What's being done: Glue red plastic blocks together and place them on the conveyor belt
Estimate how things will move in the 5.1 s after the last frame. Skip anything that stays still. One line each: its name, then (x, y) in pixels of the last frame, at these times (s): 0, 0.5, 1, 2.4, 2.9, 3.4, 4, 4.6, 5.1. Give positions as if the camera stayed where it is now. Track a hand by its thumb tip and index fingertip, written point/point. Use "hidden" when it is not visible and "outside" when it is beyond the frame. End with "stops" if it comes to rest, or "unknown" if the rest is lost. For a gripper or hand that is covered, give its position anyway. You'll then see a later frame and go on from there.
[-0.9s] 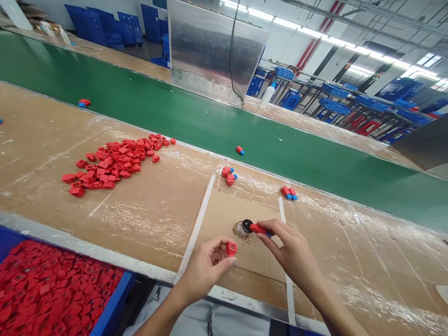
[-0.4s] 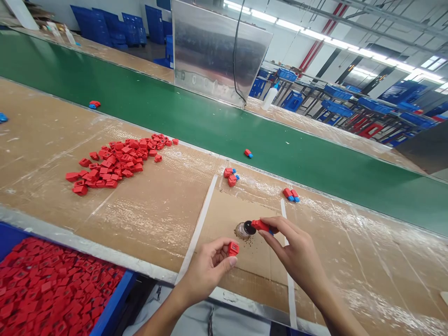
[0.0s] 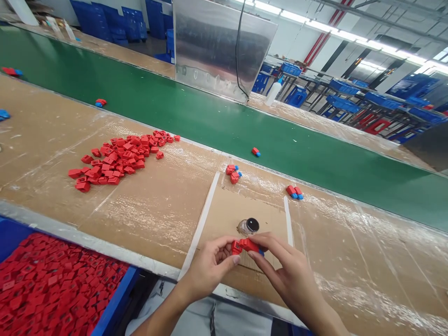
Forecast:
red block piece with blue tip: (251, 245) (249, 249) (244, 254) hidden hidden hidden hidden hidden hidden
small red plastic block: (160, 155) (160, 155) (160, 155) (168, 146) (197, 182) (233, 226) (238, 246) stops
red block piece with blue tip: (256, 152) (256, 152) (256, 152) (256, 152) (305, 138) (337, 153) (274, 225) (266, 227) (263, 226)
left hand: (243, 256)/(249, 245) (244, 259)/(249, 251) (238, 258)/(244, 266) (174, 149)/(168, 156) unknown
right hand: (253, 252)/(249, 244) (250, 254)/(245, 248) (250, 258)/(242, 261) unknown

